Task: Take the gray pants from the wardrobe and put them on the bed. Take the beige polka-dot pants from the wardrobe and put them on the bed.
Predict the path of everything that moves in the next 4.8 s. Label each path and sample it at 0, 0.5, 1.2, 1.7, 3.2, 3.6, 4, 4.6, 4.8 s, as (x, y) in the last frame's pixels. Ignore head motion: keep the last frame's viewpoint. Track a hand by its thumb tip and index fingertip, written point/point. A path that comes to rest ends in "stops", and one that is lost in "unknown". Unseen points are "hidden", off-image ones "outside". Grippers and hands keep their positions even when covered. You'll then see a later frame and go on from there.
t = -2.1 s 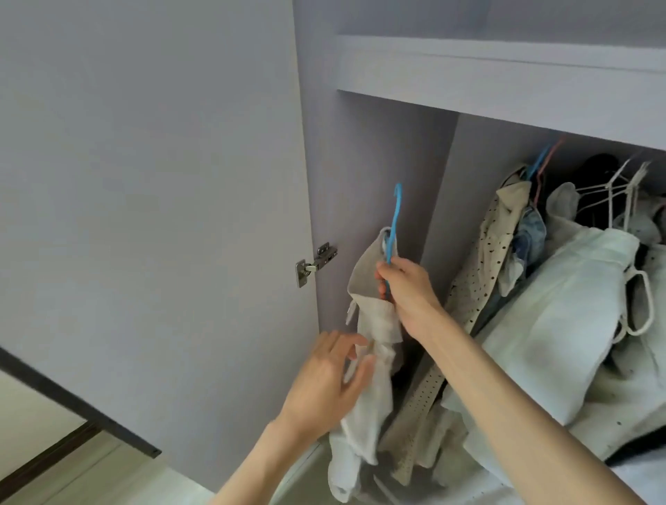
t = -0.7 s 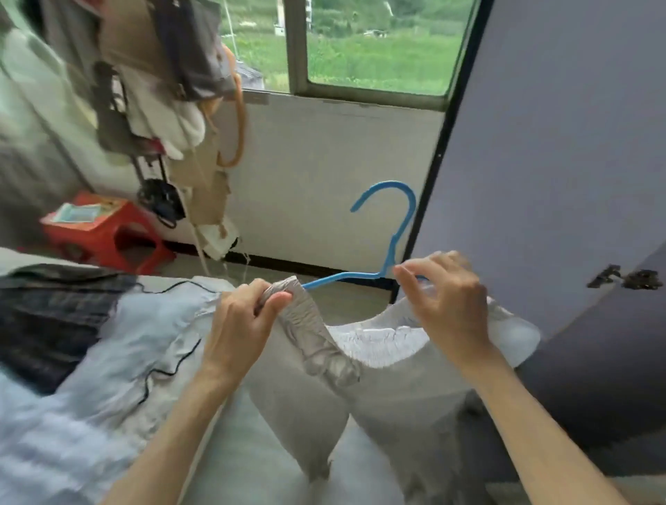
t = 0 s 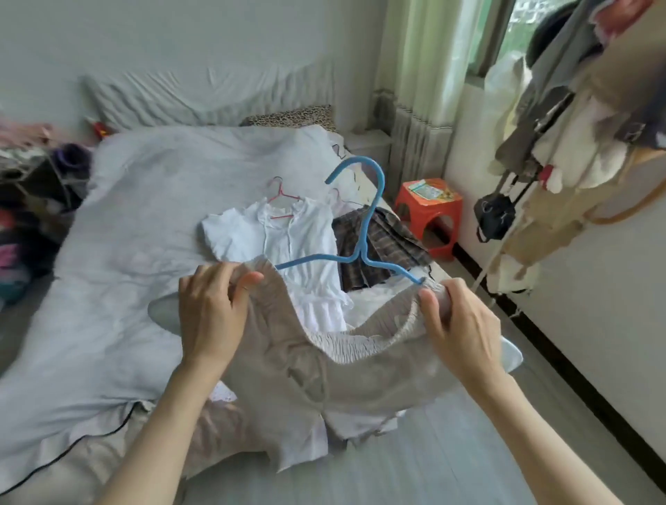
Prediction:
gray drawstring pants on blue hanger: (333, 396) (190, 350) (115, 237) (182, 297) (198, 298) (198, 298) (198, 298) hidden hidden
left hand: (256, 265)/(243, 280) outside outside (103, 199)/(99, 202) (162, 255)/(167, 253) (165, 271)/(173, 273) (246, 298)/(260, 294) (432, 452)/(454, 445) outside
right hand: (426, 289)/(439, 304) (203, 165)/(235, 185) (90, 65)/(117, 83) (183, 190)/(191, 197) (193, 247)/(205, 241) (210, 292)/(226, 285) (278, 334)/(302, 328) outside outside

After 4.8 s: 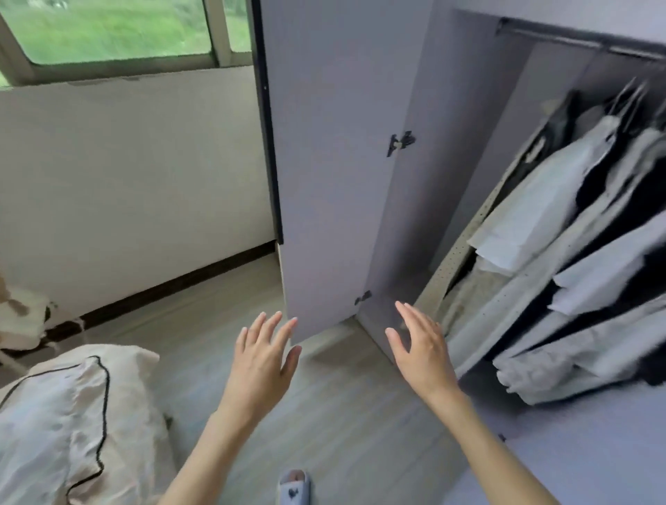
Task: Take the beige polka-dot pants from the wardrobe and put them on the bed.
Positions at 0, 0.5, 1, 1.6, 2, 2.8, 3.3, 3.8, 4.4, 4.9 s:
beige polka-dot pants on blue hanger: (473, 229) (473, 229) (473, 229) (462, 223) (464, 213) (434, 222) (458, 272) (399, 268) (251, 282) (127, 482)
left hand: (296, 346)/(290, 330) (406, 206)/(405, 201) (505, 164)/(507, 153) (512, 139)/(514, 133) (520, 110)/(515, 121) (465, 133)/(463, 144) (412, 176)/(418, 174) (326, 175)/(322, 185) (139, 279)/(140, 280) outside
right hand: (387, 329)/(397, 303) (484, 216)/(496, 199) (549, 135)/(554, 119) (547, 136)/(554, 131) (550, 138)/(561, 126) (477, 106)/(476, 116) (492, 180)/(484, 187) (420, 163)/(420, 172) (243, 191)/(234, 188) (50, 264)/(30, 290)

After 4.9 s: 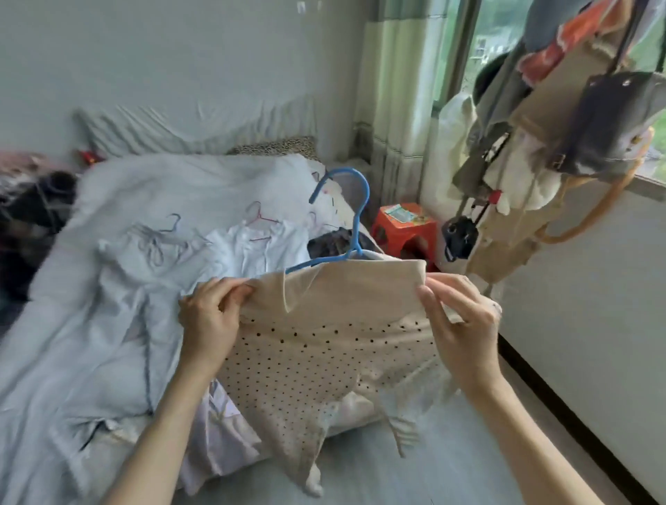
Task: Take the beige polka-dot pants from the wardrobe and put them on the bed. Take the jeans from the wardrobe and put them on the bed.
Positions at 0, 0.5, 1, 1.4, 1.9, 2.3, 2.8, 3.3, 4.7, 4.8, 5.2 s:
beige polka-dot pants on blue hanger: (328, 364) (168, 327) (233, 205) (306, 145) (323, 230) (325, 257) (320, 260) stops
left hand: (247, 283)/(249, 286) (13, 223)/(31, 227) (127, 99)/(131, 104) (232, 60)/(233, 66) (281, 183)/(281, 188) (286, 205)/(286, 204) (299, 220)/(298, 214) (341, 225)/(344, 222) outside outside unknown
right hand: (424, 280)/(414, 279) (226, 208)/(252, 228) (267, 84)/(292, 103) (332, 44)/(347, 56) (344, 173)/(348, 177) (342, 198)/(343, 197) (334, 219)/(336, 210) (369, 224)/(381, 221) unknown

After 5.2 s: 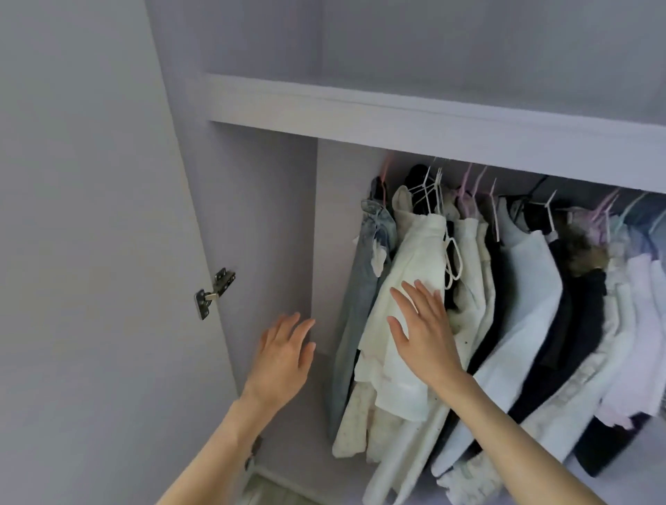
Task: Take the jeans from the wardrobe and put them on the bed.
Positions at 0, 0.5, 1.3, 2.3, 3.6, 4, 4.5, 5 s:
blue jeans on pink hanger: (359, 297) (356, 313) (354, 309) (312, 385) outside outside hidden hidden
left hand: (310, 344)/(309, 331) (385, 233)/(378, 213) (378, 217)/(376, 222) (305, 302)/(302, 303) outside unknown
right hand: (392, 316)/(393, 300) (421, 234)/(433, 202) (430, 241)/(436, 206) (304, 246)/(297, 246) outside unknown

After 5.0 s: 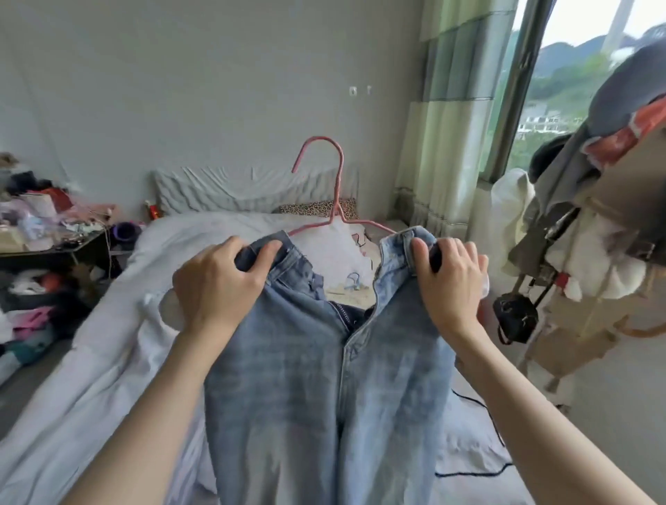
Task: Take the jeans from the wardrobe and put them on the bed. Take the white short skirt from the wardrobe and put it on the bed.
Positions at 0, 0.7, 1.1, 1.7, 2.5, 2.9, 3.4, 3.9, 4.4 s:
blue jeans on pink hanger: (333, 396) (284, 282) (293, 307) (297, 349) (301, 379) stops
left hand: (272, 240)/(239, 271) (233, 180)/(225, 194) (261, 229)/(254, 234) (273, 272)/(267, 275) (284, 340)/(286, 337) (296, 362)/(304, 357) (354, 445)/(372, 446) outside unknown
right hand: (420, 238)/(433, 262) (316, 179)/(330, 187) (321, 232)/(328, 235) (319, 272)/(326, 276) (315, 331)/(324, 334) (337, 375)/(355, 376) outside unknown

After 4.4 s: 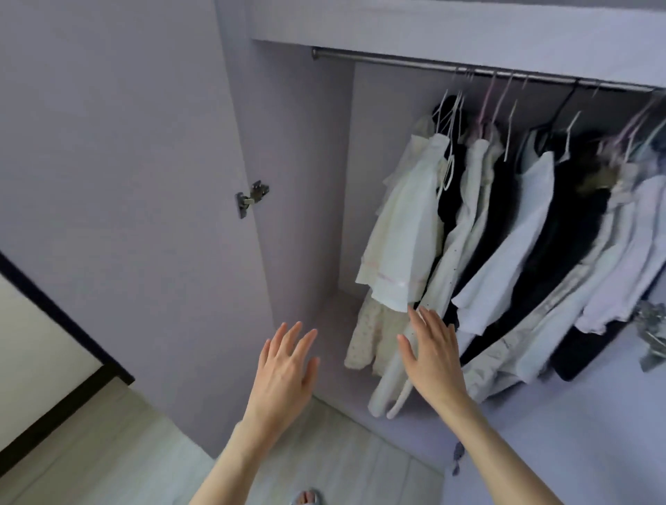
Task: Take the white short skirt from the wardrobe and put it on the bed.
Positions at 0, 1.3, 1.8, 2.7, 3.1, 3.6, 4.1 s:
white short pleated skirt on white hanger: (408, 229) (406, 235) (382, 227) (324, 269) (299, 327) (336, 363) outside
left hand: (314, 357)/(312, 338) (419, 169)/(412, 169) (401, 141)/(391, 152) (312, 204)/(307, 215) (283, 269)/(281, 280) (241, 382)/(230, 367) outside
right hand: (400, 334)/(407, 321) (454, 186)/(463, 159) (458, 176)/(465, 155) (326, 151)/(323, 158) (301, 223)/(299, 228) (273, 335)/(289, 342) outside

